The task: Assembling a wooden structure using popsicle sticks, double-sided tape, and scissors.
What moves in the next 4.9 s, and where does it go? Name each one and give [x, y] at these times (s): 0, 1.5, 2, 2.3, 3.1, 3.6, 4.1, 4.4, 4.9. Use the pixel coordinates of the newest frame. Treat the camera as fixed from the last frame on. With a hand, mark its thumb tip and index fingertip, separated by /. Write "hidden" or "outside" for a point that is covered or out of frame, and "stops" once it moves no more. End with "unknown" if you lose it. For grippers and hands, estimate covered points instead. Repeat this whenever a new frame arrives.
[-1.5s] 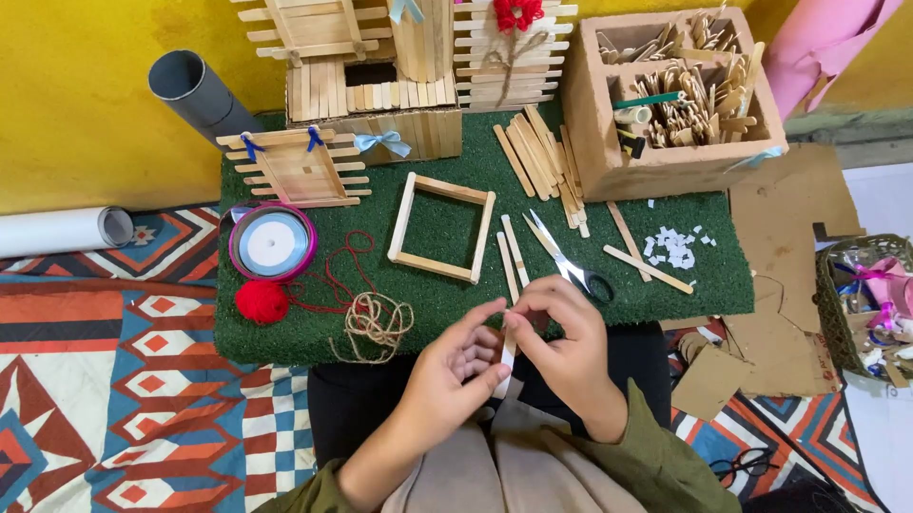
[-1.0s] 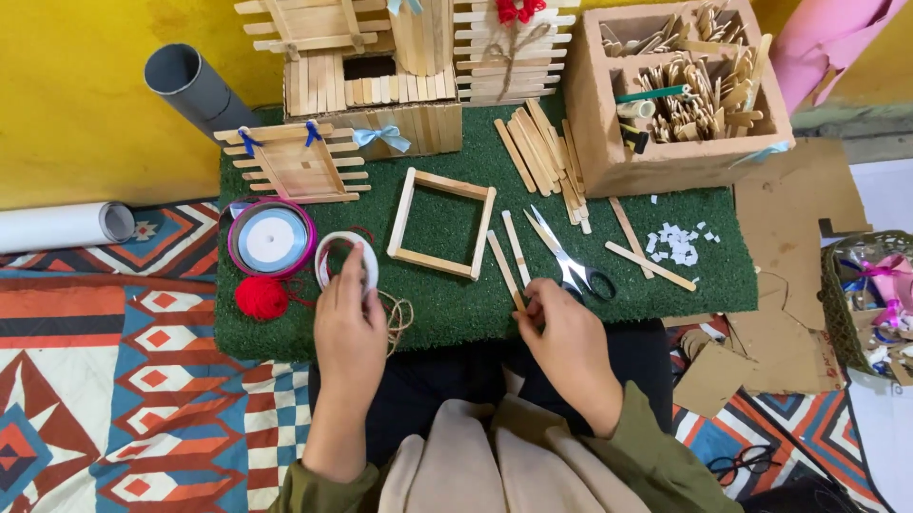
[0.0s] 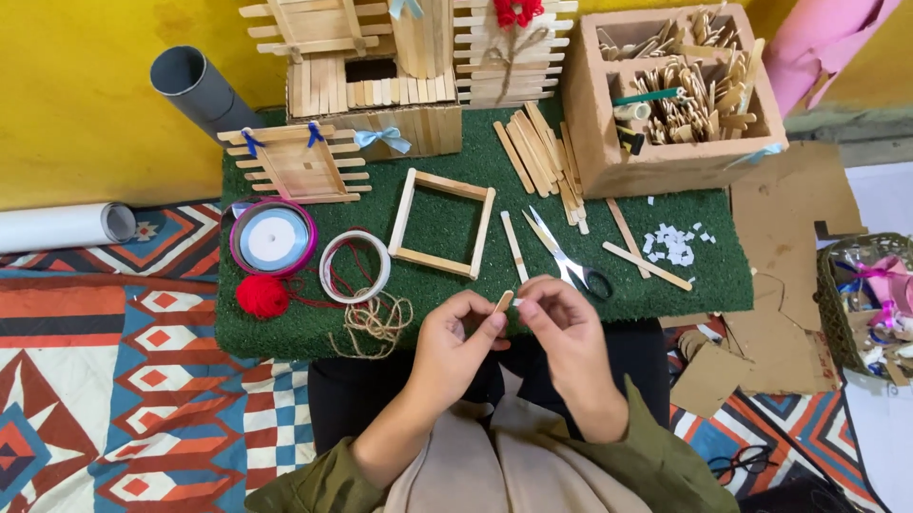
white double-sided tape roll: [354, 266] [354, 266] [354, 266] [355, 263] [386, 260] [386, 259] [434, 299] [455, 317] [471, 344]
black-handled scissors: [566, 264] [566, 264] [566, 264] [566, 264] [553, 261] [579, 271] [566, 285] [516, 320] [523, 335]
wooden popsicle stick: [498, 311] [497, 387] [508, 335] [537, 248] [518, 253] stops
left hand: [501, 316]/[501, 318] [517, 371]/[517, 371] [485, 328]/[479, 289] [394, 288]/[382, 263] [398, 291]/[387, 275] [389, 286]/[379, 265] [434, 304]/[429, 275] [464, 326]/[461, 291] [480, 357]/[493, 329]
right hand: [521, 300]/[522, 306] [531, 362]/[527, 355] [535, 322]/[538, 318] [542, 279]/[546, 284] [567, 286]/[577, 273] [608, 304]/[604, 273] [584, 323]/[570, 276] [539, 360]/[530, 302] [567, 369]/[539, 334]

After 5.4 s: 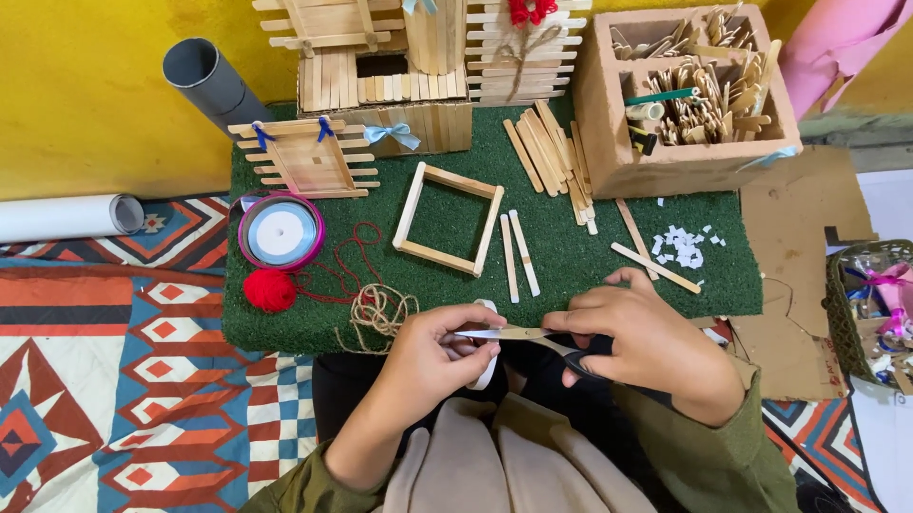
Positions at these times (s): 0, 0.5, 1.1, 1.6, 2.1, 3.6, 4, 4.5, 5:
white double-sided tape roll: [484, 345] [480, 335] [499, 360] [495, 364] [492, 366] [370, 249] [361, 251] stops
black-handled scissors: [538, 335] [567, 285] [572, 252] stops
wooden popsicle stick: hidden hidden hidden hidden hidden [589, 193] [480, 278] [502, 332] [502, 337]
left hand: [489, 355]/[502, 327] [481, 354]/[485, 283] [502, 361]/[503, 298] [499, 390]/[504, 298] [491, 383]/[498, 288] [397, 275]/[377, 235] [495, 286]/[499, 263] [502, 319]/[514, 331] [504, 322]/[513, 342]
right hand: [570, 377]/[546, 335] [594, 322]/[587, 260] [547, 294]/[541, 280] [520, 304]/[521, 295] [508, 306]/[511, 297] [598, 230]/[605, 197] [506, 318]/[515, 300] [506, 292]/[509, 293] [506, 291]/[506, 295]

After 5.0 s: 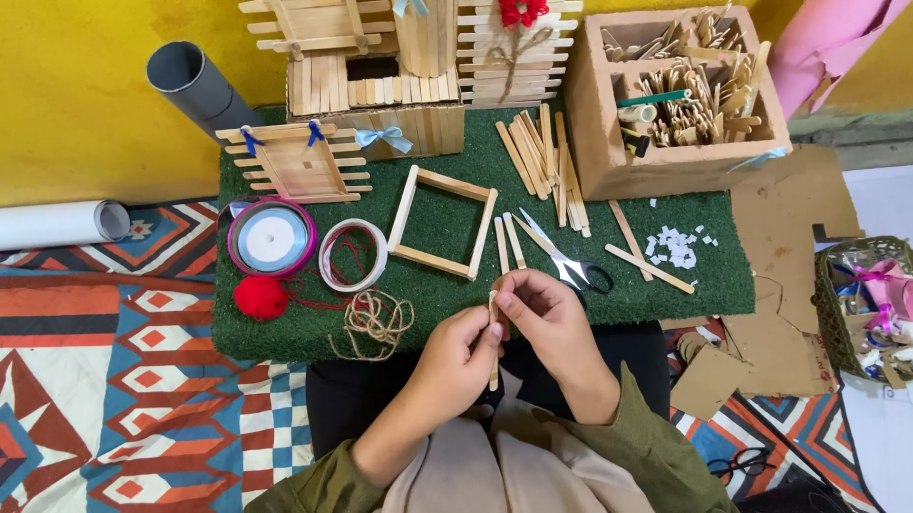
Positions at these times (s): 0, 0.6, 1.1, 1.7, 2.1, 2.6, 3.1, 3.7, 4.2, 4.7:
white double-sided tape roll: [352, 255] [352, 255] [352, 255] [349, 252] [330, 248] [377, 259] [412, 283] [453, 296] [462, 317] [469, 304]
black-handled scissors: [561, 258] [561, 258] [561, 258] [561, 258] [559, 258] [576, 264] [549, 287] [518, 313] [517, 319] [528, 294]
wooden popsicle stick: [494, 341] [500, 382] [496, 367] [535, 268] stops
left hand: [496, 326]/[505, 345] [508, 366]/[519, 388] [498, 352]/[507, 362] [380, 278]/[368, 250] [356, 267]/[306, 242] [396, 284]/[389, 278] [423, 287]/[417, 270] [467, 322]/[472, 296] [475, 329]/[478, 302] [469, 331]/[467, 314]
right hand: [497, 295]/[498, 299] [507, 332]/[502, 336] [551, 302]/[493, 273] [542, 300]/[540, 286] [572, 293]/[576, 272] [601, 298]/[595, 264] [557, 328]/[547, 272] [559, 337]/[528, 306] [556, 342]/[528, 315] [525, 344]/[543, 274]

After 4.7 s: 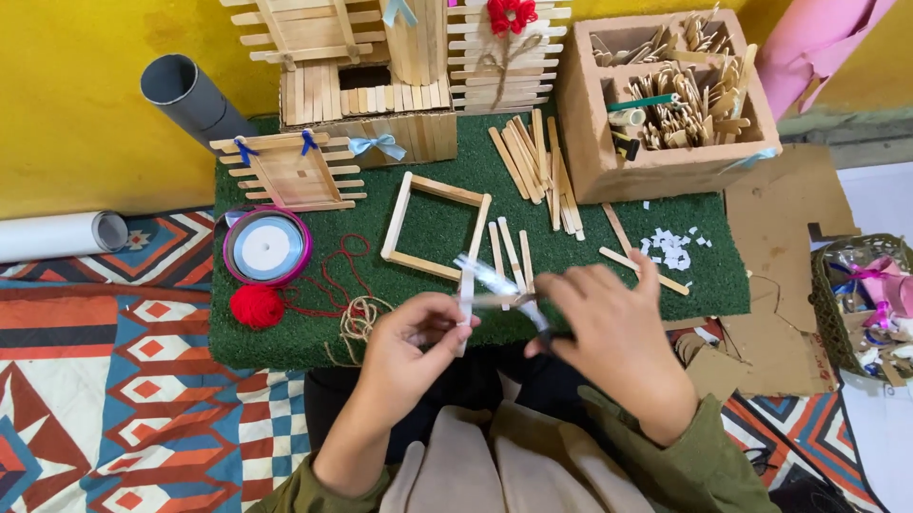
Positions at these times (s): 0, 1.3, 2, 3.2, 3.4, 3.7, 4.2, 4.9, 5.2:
white double-sided tape roll: [465, 309] [498, 339] [347, 263] [355, 266] stops
black-handled scissors: [524, 299] [547, 266] stops
wooden popsicle stick: [526, 265] [526, 265] [522, 278] [441, 311] [446, 327] [461, 330] [475, 331] [468, 334] [484, 322]
left hand: [466, 337]/[464, 319] [500, 355]/[497, 309] [372, 282]/[347, 241] [482, 307]/[477, 302] [483, 316]/[471, 323] [497, 319]/[482, 323] [506, 319]/[492, 323] [501, 319]/[485, 332] [508, 317]/[511, 333]
right hand: [522, 349]/[539, 279] [506, 320]/[508, 310] [539, 326]/[543, 297] [517, 309]/[516, 316] [515, 317]/[512, 316] [509, 318]/[510, 312] [503, 320]/[518, 302] [516, 330]/[508, 315] [519, 324]/[516, 323]

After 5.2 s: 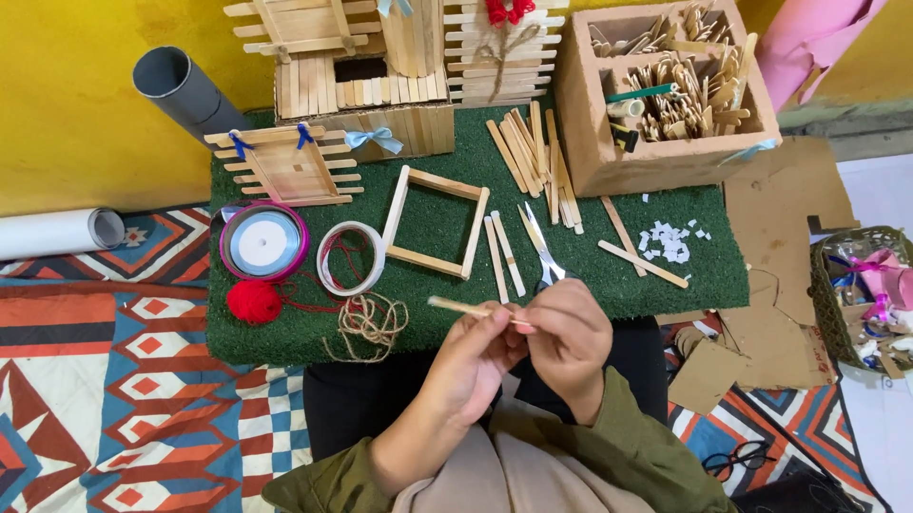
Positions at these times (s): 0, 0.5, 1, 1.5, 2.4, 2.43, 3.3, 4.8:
white double-sided tape roll: [349, 258] [349, 258] [350, 256] [363, 254] [392, 263] [397, 266] [448, 297] [455, 299]
black-handled scissors: [546, 256] [546, 256] [546, 256] [537, 252] [565, 275] [567, 277] [515, 303] [558, 265]
wooden popsicle stick: [479, 312] [449, 308] [515, 248] [508, 245] stops
left hand: [505, 307]/[508, 323] [501, 314]/[491, 321] [379, 282]/[362, 253] [374, 273]/[363, 241] [395, 286]/[390, 262] [399, 288]/[393, 265] [463, 311]/[461, 279] [458, 314]/[435, 269]
right hand: [515, 314]/[512, 313] [504, 319]/[504, 314] [535, 286]/[539, 282] [533, 274]/[533, 270] [578, 321]/[583, 290] [582, 322]/[586, 290] [535, 360]/[530, 295] [563, 301]/[573, 274]

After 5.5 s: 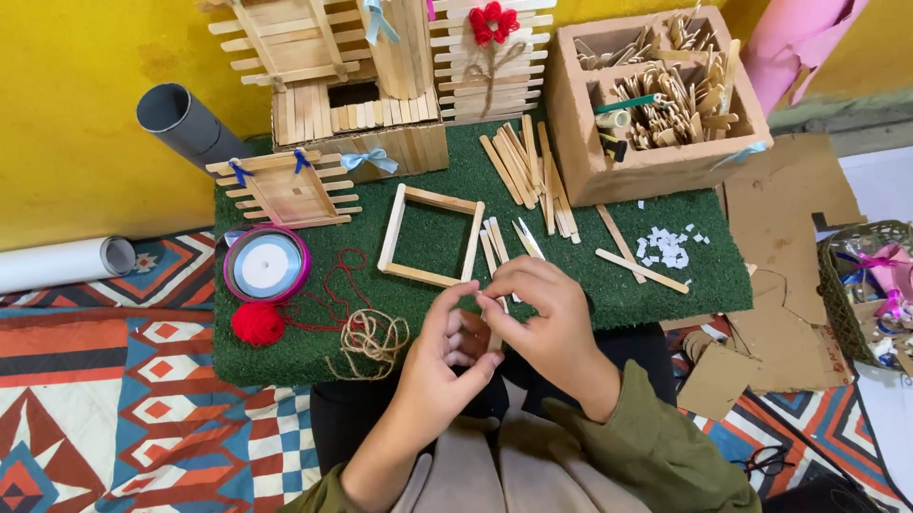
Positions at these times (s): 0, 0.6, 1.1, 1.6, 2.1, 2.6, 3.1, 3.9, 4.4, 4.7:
white double-sided tape roll: [492, 339] [350, 275] [346, 271] [337, 275] stops
wooden popsicle stick: [546, 160] [546, 160] [548, 133] [465, 302] [456, 308] [466, 311] [454, 315] [454, 307] [456, 315] [458, 320]
left hand: [494, 365]/[476, 284] [379, 296]/[362, 247] [376, 284]/[356, 243] [453, 288]/[462, 274] [457, 286]/[476, 284] [468, 298]/[464, 281] [458, 298]/[461, 296] [453, 299]/[458, 290] [460, 304]/[464, 292] [449, 297]/[457, 296]
right hand: [485, 307]/[489, 300] [540, 179]/[545, 168] [547, 188]/[547, 162] [516, 327]/[534, 284] [509, 331]/[537, 300] [510, 333]/[531, 302] [514, 324]/[541, 310] [521, 328]/[559, 287] [517, 335]/[555, 293] [509, 340]/[540, 297]

